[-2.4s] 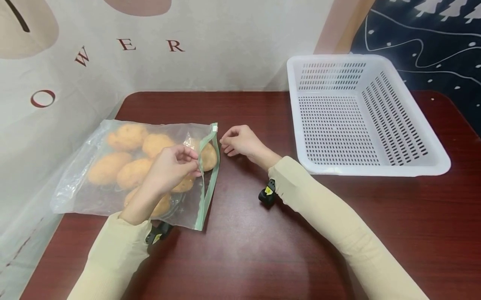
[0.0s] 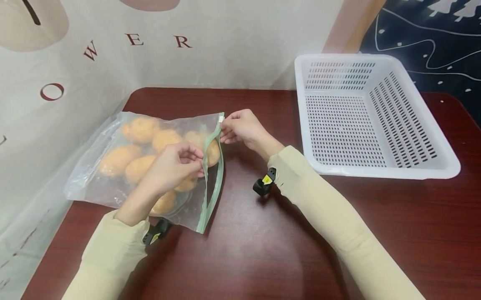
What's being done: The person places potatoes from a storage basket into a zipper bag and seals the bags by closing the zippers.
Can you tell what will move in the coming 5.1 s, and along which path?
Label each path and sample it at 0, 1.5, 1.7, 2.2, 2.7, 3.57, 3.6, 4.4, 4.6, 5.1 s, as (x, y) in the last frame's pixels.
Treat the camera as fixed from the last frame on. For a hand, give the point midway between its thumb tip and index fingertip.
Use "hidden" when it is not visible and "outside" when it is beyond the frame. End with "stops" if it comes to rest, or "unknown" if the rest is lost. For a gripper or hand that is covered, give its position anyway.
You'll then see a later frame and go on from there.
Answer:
clear zipper bag of potatoes: (152, 167) (168, 158) (177, 152) (190, 141) (197, 134) (211, 132) (210, 131) (212, 124) (211, 123) (209, 119)
left hand: (195, 162) (178, 147) (176, 138) (170, 122) (170, 113) (184, 128) (183, 127) (171, 112) (163, 105) unknown
right hand: (213, 127) (211, 101) (216, 95) (223, 85) (227, 80) (242, 76) (243, 75) (247, 77) (241, 75) (234, 64)

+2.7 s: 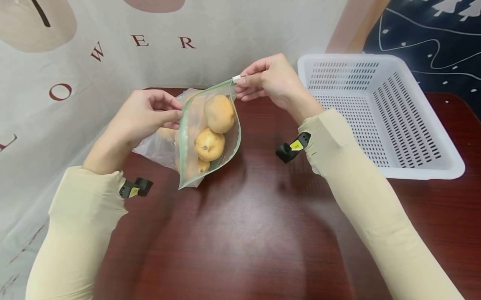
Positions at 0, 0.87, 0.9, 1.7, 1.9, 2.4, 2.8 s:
clear zipper bag of potatoes: (200, 133) (214, 131) (213, 131) (215, 124) (214, 123) (212, 119) (207, 111)
left hand: (174, 113) (188, 128) (187, 127) (175, 112) (167, 105) unknown
right hand: (230, 81) (245, 77) (246, 76) (249, 77) (244, 76) (237, 65) (237, 46)

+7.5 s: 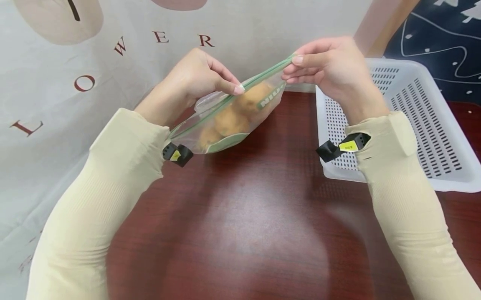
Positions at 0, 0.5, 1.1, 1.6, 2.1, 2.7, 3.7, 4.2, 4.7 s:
clear zipper bag of potatoes: (234, 111) (233, 108) (232, 107) (232, 107) (235, 105) (239, 103) (230, 116) (229, 122) (232, 134)
left hand: (235, 91) (212, 98) (197, 102) (189, 106) (173, 106) (160, 109) (152, 121) (153, 148) (149, 139)
right hand: (285, 57) (294, 54) (294, 55) (293, 55) (299, 56) (308, 55) (282, 92) (272, 122) (284, 119)

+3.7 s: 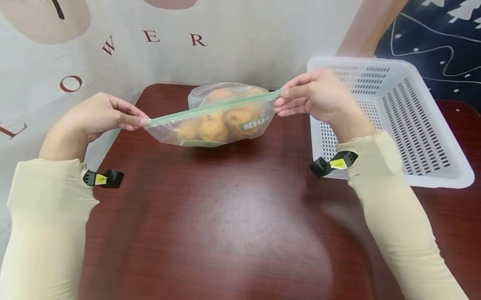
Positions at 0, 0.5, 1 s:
clear zipper bag of potatoes: (222, 116) (221, 122) (225, 135)
left hand: (142, 122) (144, 149) (140, 140)
right hand: (274, 92) (264, 122) (276, 119)

